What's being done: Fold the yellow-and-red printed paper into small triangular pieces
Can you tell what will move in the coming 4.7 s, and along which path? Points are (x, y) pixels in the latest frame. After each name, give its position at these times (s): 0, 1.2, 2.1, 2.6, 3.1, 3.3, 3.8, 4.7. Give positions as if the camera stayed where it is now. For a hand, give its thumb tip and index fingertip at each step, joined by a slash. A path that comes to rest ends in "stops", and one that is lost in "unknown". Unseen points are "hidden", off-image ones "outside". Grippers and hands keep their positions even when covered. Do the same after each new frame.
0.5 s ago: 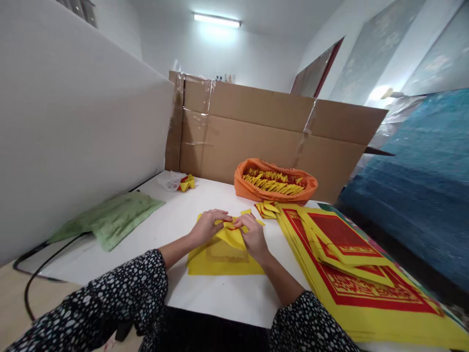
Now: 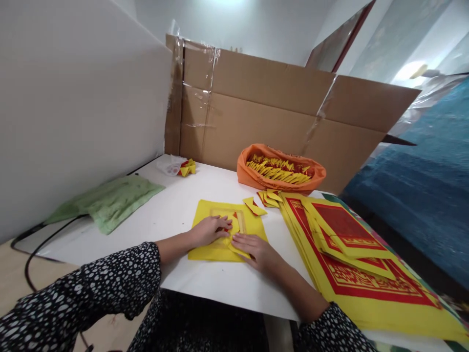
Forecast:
yellow-and-red folded paper piece: (234, 235) (233, 225) (234, 225) (235, 224) (233, 223) (235, 222) (233, 227) (232, 208)
left hand: (228, 235)/(234, 229) (231, 233)/(221, 232) (231, 235)/(231, 234) (229, 233)/(230, 232) (230, 233)/(229, 234) (230, 231)/(225, 230) (229, 222)/(237, 215) (231, 192)/(233, 197)
right hand: (240, 255)/(229, 243) (235, 225)/(240, 218) (238, 232)/(232, 230) (241, 229)/(238, 225) (234, 233)/(230, 221) (233, 232)/(235, 216) (237, 231)/(239, 216) (240, 202)/(240, 207)

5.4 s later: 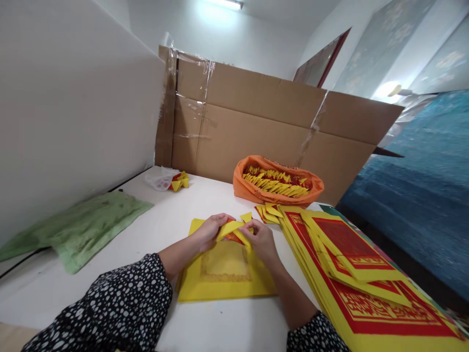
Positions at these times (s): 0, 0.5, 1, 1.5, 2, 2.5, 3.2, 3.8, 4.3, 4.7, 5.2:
yellow-and-red folded paper piece: (233, 232) (236, 231) (239, 233) (240, 231) (235, 222) (229, 218) (232, 217) (235, 226) (238, 225) (232, 221) (240, 222)
left hand: (232, 217)/(235, 221) (239, 222)/(237, 220) (243, 225)/(239, 224) (242, 225)/(243, 226) (227, 207)/(237, 209) (234, 219)/(232, 211) (234, 217)/(230, 212) (236, 227)/(237, 224) (236, 222)/(238, 228) (231, 219)/(233, 219) (236, 219)/(235, 221)
right hand: (241, 227)/(245, 232) (245, 225)/(249, 225) (246, 224)/(249, 228) (249, 223)/(248, 230) (255, 225)/(249, 223) (240, 228)/(241, 222) (244, 229)/(244, 230) (235, 232)/(237, 241) (245, 221)/(252, 227) (242, 236)/(231, 218) (251, 222)/(252, 225)

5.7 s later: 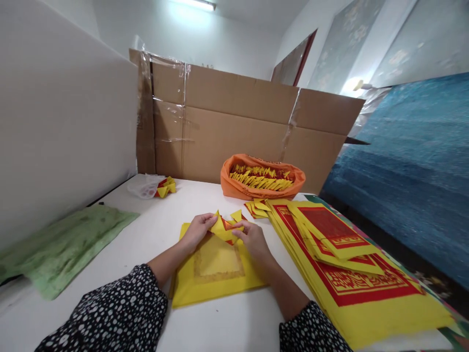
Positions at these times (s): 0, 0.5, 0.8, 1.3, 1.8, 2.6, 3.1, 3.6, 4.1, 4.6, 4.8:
yellow-and-red folded paper piece: (225, 229) (221, 240) (220, 243) (241, 221) (236, 218) (239, 206) stops
yellow paper with red-orange square: (218, 262) (218, 262) (218, 262) (218, 262) (218, 262) (218, 262) (218, 262) (218, 271) (219, 288) (221, 273) (222, 271)
left hand: (221, 217)/(221, 223) (219, 220)/(214, 230) (220, 219)/(209, 231) (217, 226)/(221, 227) (216, 233)/(222, 232) (225, 248)/(229, 234) (218, 308)/(230, 269) (209, 323)/(220, 289) (204, 278)/(199, 283) (223, 286)/(229, 262) (225, 283)/(229, 259)
right hand: (234, 229)/(232, 229) (222, 239)/(223, 238) (220, 241)/(221, 239) (244, 221)/(247, 220) (239, 219)/(240, 211) (241, 219)/(237, 216) (258, 312)/(248, 283) (259, 308)/(249, 304) (255, 266)/(260, 275) (251, 253)/(255, 259) (253, 253)/(255, 258)

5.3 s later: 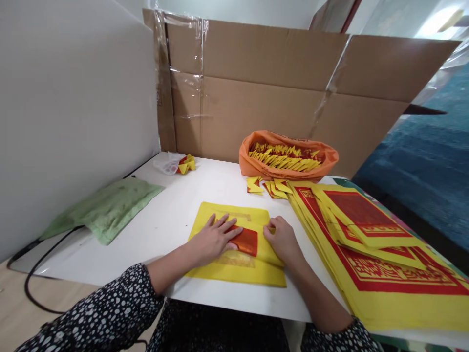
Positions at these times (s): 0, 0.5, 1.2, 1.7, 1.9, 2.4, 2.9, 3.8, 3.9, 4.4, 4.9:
yellow paper with red-orange square: (237, 240) (236, 239) (237, 238) (234, 235) (231, 230) (229, 221) (239, 227) (241, 232) (242, 233) (243, 234) (242, 237)
right hand: (267, 226)/(269, 232) (267, 226)/(270, 231) (221, 275)/(230, 244) (229, 286)/(237, 249) (235, 259)/(244, 233) (247, 232)/(255, 212) (233, 244)/(225, 232) (236, 235)/(235, 226) (237, 234)/(235, 227) (240, 237)/(232, 231) (243, 244)/(242, 233)

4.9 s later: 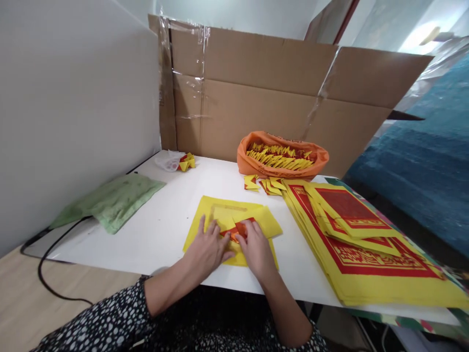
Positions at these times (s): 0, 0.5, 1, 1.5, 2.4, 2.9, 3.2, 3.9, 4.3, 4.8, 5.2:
yellow paper with red-orange square: (239, 230) (246, 230) (247, 230) (255, 218) (240, 226) (240, 227) (241, 226) (242, 230) (244, 227) (238, 225) (235, 247)
left hand: (235, 254)/(231, 236) (236, 258)/(242, 233) (228, 236)/(238, 223) (228, 245)/(247, 236) (210, 226)/(214, 219) (209, 221)/(216, 206) (208, 220)/(218, 208) (230, 265)/(231, 239) unknown
right hand: (240, 234)/(239, 225) (241, 251)/(237, 241) (255, 249)/(254, 242) (254, 221)/(253, 209) (223, 235)/(225, 233) (234, 227)/(230, 219) (234, 227)/(227, 226) (249, 258)/(235, 243) (259, 218)/(259, 213) (252, 231)/(245, 229) (246, 265)/(234, 258)

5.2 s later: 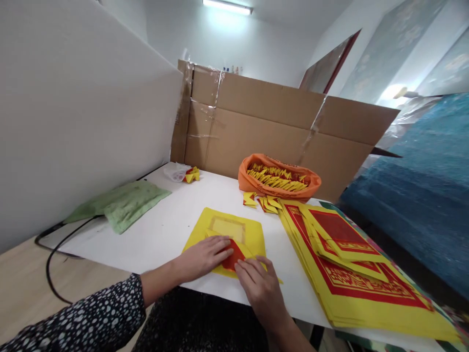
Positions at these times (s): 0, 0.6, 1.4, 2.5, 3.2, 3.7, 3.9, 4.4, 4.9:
yellow paper with red-orange square: (233, 255) (236, 235) (237, 242) (235, 243) (237, 237) (239, 235) (238, 233) (239, 229) (241, 228)
left hand: (223, 260)/(235, 254) (232, 229)/(232, 224) (228, 233)/(233, 235) (236, 235)/(235, 234) (232, 232)/(235, 234) (234, 249)/(246, 238) (234, 242)/(241, 233) (238, 234)/(229, 231) (239, 234)/(230, 231)
right hand: (242, 273)/(231, 265) (247, 228)/(241, 227) (245, 249)/(240, 239) (228, 282)/(230, 246) (250, 258)/(233, 242) (245, 245)/(240, 247) (241, 237)/(241, 242) (231, 259)/(231, 242) (229, 261)/(233, 243)

